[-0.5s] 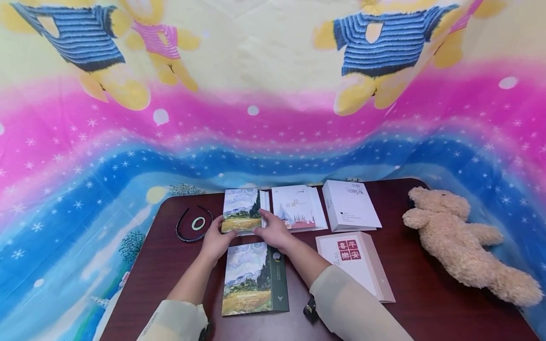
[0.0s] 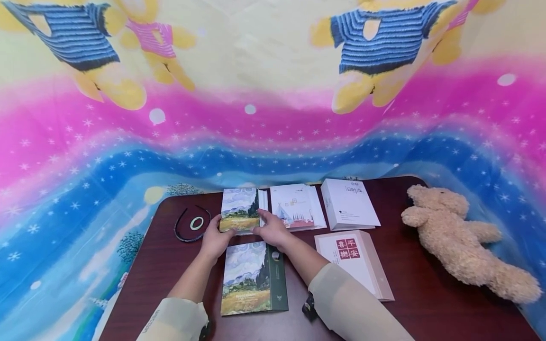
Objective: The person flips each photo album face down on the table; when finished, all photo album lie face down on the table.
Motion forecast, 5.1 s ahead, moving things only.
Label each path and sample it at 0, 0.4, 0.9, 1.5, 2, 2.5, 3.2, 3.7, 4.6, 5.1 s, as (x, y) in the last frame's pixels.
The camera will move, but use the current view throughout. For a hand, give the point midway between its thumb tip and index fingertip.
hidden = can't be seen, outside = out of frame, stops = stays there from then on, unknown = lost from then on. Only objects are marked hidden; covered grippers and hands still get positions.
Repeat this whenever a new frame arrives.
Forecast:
green photo album with landscape painting cover: (241, 210) (240, 207) (240, 205) (239, 202) (238, 201) (238, 200) (237, 198) (238, 198) (243, 197) (246, 197)
left hand: (229, 222) (228, 219) (227, 212) (229, 206) (232, 203) (239, 203) (241, 204) (244, 204) (252, 207) (250, 208)
right hand: (257, 219) (255, 219) (255, 219) (252, 218) (248, 219) (245, 221) (249, 208) (249, 187) (248, 176) (252, 178)

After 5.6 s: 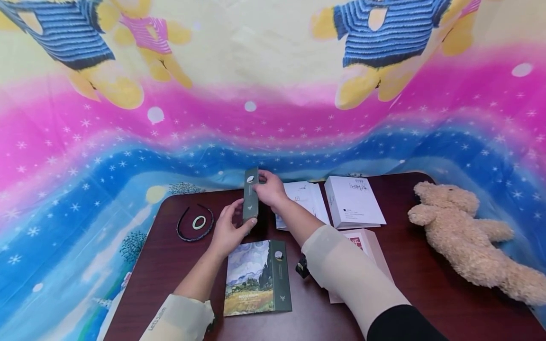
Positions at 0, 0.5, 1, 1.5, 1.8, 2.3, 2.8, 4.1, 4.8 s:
green photo album with landscape painting cover: (251, 197) (251, 200) (250, 203) (249, 205) (248, 208) (247, 209) (245, 210) (246, 211) (243, 214)
left hand: (252, 210) (250, 216) (249, 220) (248, 224) (247, 225) (245, 227) (243, 227) (249, 224) (262, 216)
right hand: (257, 178) (261, 180) (265, 186) (268, 191) (267, 195) (267, 199) (265, 206) (274, 205) (292, 197)

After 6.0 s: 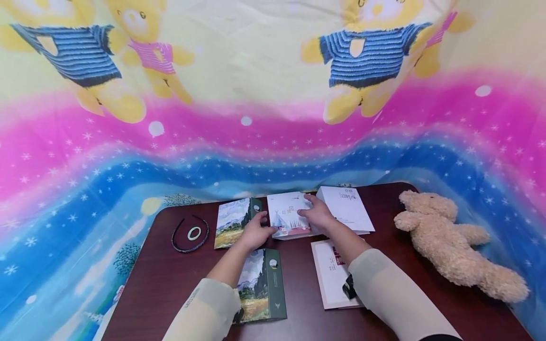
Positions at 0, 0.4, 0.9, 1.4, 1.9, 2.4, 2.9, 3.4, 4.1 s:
white photo album with pastel illustration and blue spine: (290, 215) (290, 215) (291, 214) (289, 214) (287, 211) (285, 210) (282, 209) (277, 208) (277, 208)
left hand: (274, 220) (278, 222) (280, 222) (276, 220) (274, 217) (275, 211) (274, 209) (275, 209) (280, 210)
right hand: (304, 204) (304, 207) (304, 209) (301, 210) (300, 210) (296, 211) (291, 213) (286, 213) (286, 210)

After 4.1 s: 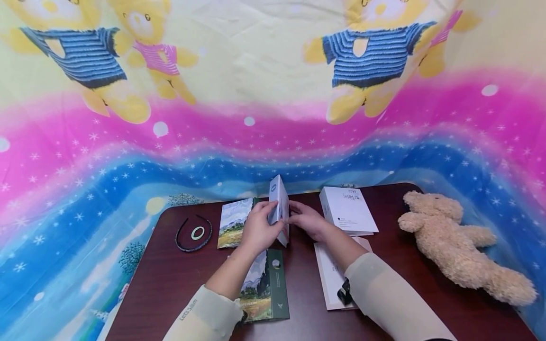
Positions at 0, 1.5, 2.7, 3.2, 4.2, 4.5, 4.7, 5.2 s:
white photo album with pastel illustration and blue spine: (280, 208) (283, 207) (292, 205) (294, 205) (295, 208) stops
left hand: (283, 210) (286, 212) (294, 221) (295, 226) (293, 225) stops
right hand: (289, 210) (287, 186) (298, 187) (301, 189) (309, 193) (309, 195) stops

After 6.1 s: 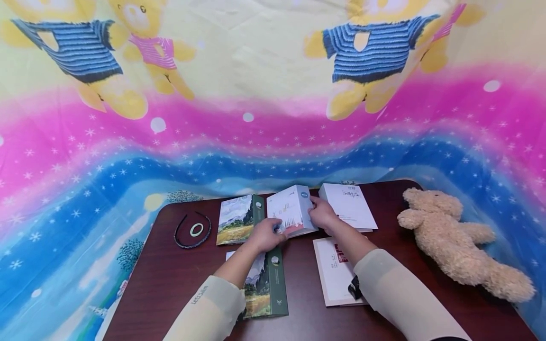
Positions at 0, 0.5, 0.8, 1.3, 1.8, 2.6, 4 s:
left hand: (287, 229) (286, 230) (286, 230) (284, 229) (286, 226) (300, 221) (324, 219)
right hand: (313, 202) (311, 210) (311, 213) (310, 215) (311, 212) (324, 206) (361, 207)

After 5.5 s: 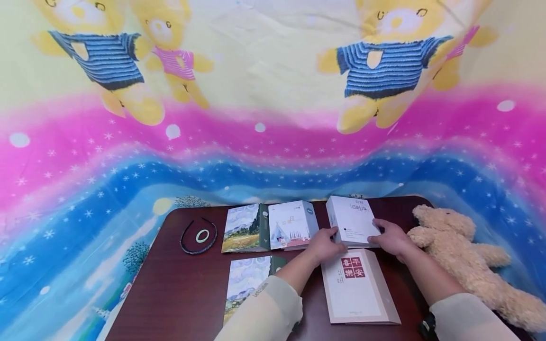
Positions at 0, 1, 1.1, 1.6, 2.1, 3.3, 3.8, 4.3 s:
white photo album with black lettering: (352, 221) (351, 218) (351, 218) (348, 217) (345, 216) (345, 214) (342, 213) (340, 210)
left hand: (346, 237) (346, 233) (346, 232) (347, 230) (346, 231) (337, 221) (336, 218) (336, 215)
right hand: (376, 231) (373, 231) (373, 231) (370, 230) (366, 229) (355, 212) (349, 202) (349, 199)

